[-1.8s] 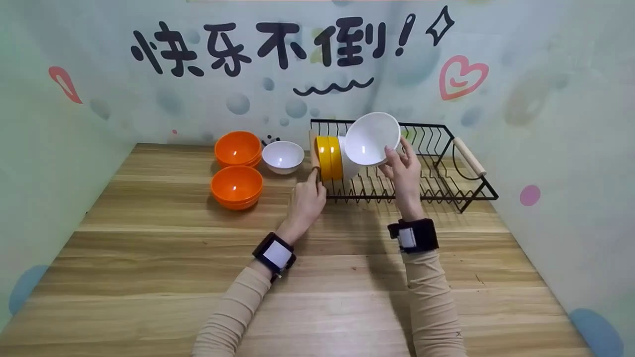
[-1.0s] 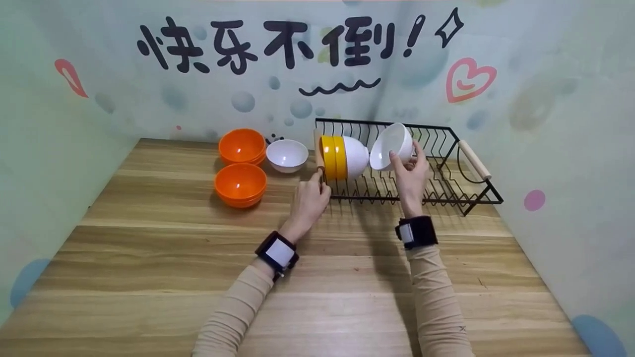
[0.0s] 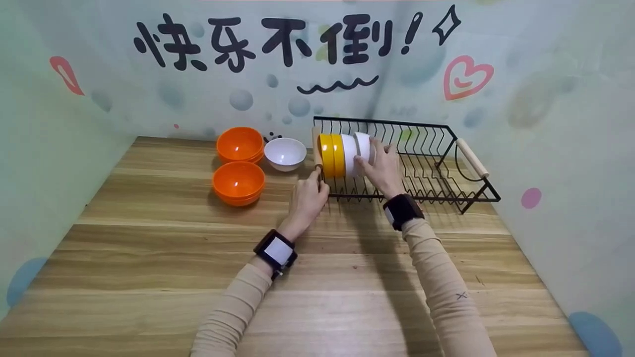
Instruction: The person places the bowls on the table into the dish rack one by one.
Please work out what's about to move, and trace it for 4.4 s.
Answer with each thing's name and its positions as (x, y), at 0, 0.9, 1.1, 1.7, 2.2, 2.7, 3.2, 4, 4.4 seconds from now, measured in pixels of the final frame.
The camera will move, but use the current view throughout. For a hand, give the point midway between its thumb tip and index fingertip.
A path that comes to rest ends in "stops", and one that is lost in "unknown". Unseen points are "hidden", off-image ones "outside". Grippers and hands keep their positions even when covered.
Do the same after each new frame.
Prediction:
left hand: (321, 168) (320, 167) (321, 167) (321, 167) (321, 167) (320, 166) (294, 156) (291, 165) (291, 161)
right hand: (362, 141) (358, 143) (359, 143) (362, 140) (368, 144) (357, 166) (353, 169) stops

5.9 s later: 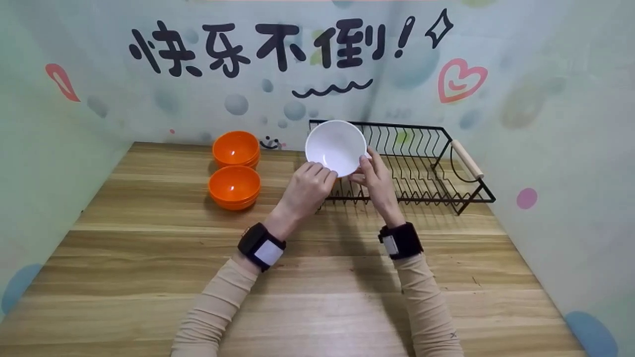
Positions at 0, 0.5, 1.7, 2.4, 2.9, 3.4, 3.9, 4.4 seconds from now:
white bowl: (335, 149) (344, 157) (353, 155) (388, 137) (391, 137) (391, 142) (374, 153) (369, 158)
left hand: (328, 168) (337, 177) (313, 173) stops
right hand: (360, 143) (361, 145) (371, 144) (401, 132) (399, 129) (391, 133) (371, 143) (363, 148)

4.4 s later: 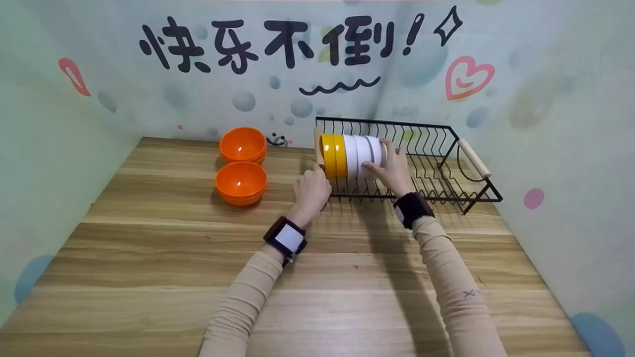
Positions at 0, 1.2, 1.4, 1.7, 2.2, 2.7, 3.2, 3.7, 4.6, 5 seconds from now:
orange bowl: (241, 180) (241, 180) (241, 180) (241, 180) (241, 180) (240, 182) (240, 184) (244, 185) (269, 157) (305, 146)
left hand: (319, 169) (320, 169) (319, 169) (319, 169) (304, 167) (265, 175) (261, 175) (264, 173) (281, 165) (311, 160)
right hand: (370, 145) (386, 138) (384, 148) (378, 158) (372, 164) (372, 165) (372, 165) (372, 166) (370, 161) (373, 152)

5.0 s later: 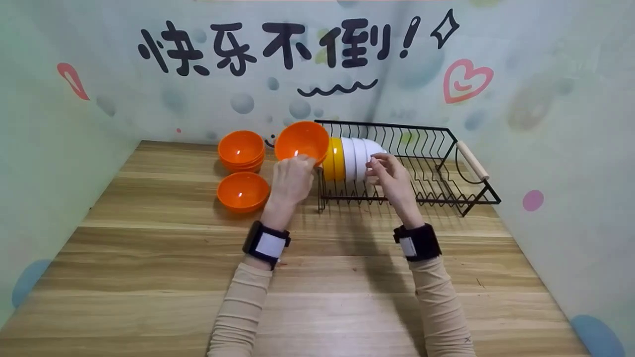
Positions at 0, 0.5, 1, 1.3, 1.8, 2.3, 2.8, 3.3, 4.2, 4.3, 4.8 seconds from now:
orange bowl: (302, 145) (338, 150) (354, 155) (354, 157) (368, 152) (377, 147) (398, 143) (406, 147) (402, 160) (402, 159) (395, 159)
left hand: (308, 160) (336, 167) (350, 173) (350, 173) (336, 163) (316, 172) (320, 176) stops
right hand: (370, 151) (371, 147) (372, 144) (371, 144) (384, 142) (395, 139) (413, 138) (417, 141) (406, 148) (403, 148) (393, 145)

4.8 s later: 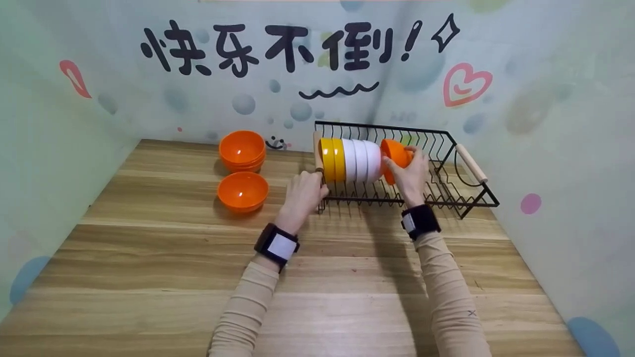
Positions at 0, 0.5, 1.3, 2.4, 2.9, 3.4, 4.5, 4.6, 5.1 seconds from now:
left hand: (320, 178) (320, 178) (321, 178) (320, 178) (320, 178) (319, 178) (290, 177) (281, 178) (267, 182)
right hand: (394, 147) (389, 151) (394, 150) (382, 147) (380, 147) (385, 145) (369, 171) stops

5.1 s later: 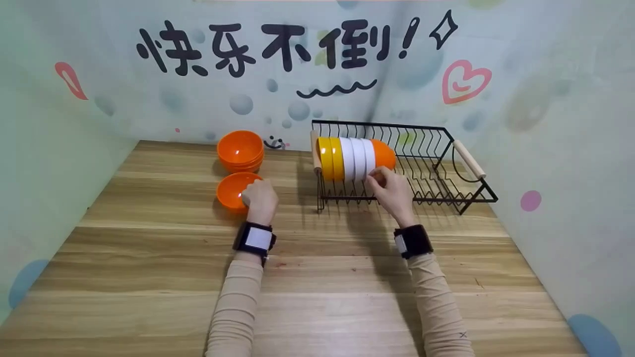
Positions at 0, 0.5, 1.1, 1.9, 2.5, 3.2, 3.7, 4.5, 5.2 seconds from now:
orange bowl: (240, 192) (242, 192) (270, 167) (315, 145) (344, 156) (351, 156) (367, 149) (396, 145) (416, 151)
left hand: (265, 182) (265, 180) (280, 174) (316, 161) (337, 170) (341, 171) (336, 162) (319, 174) (322, 177)
right hand: (367, 170) (367, 170) (367, 167) (365, 157) (367, 148) (370, 146) (385, 143) (409, 141) (420, 146)

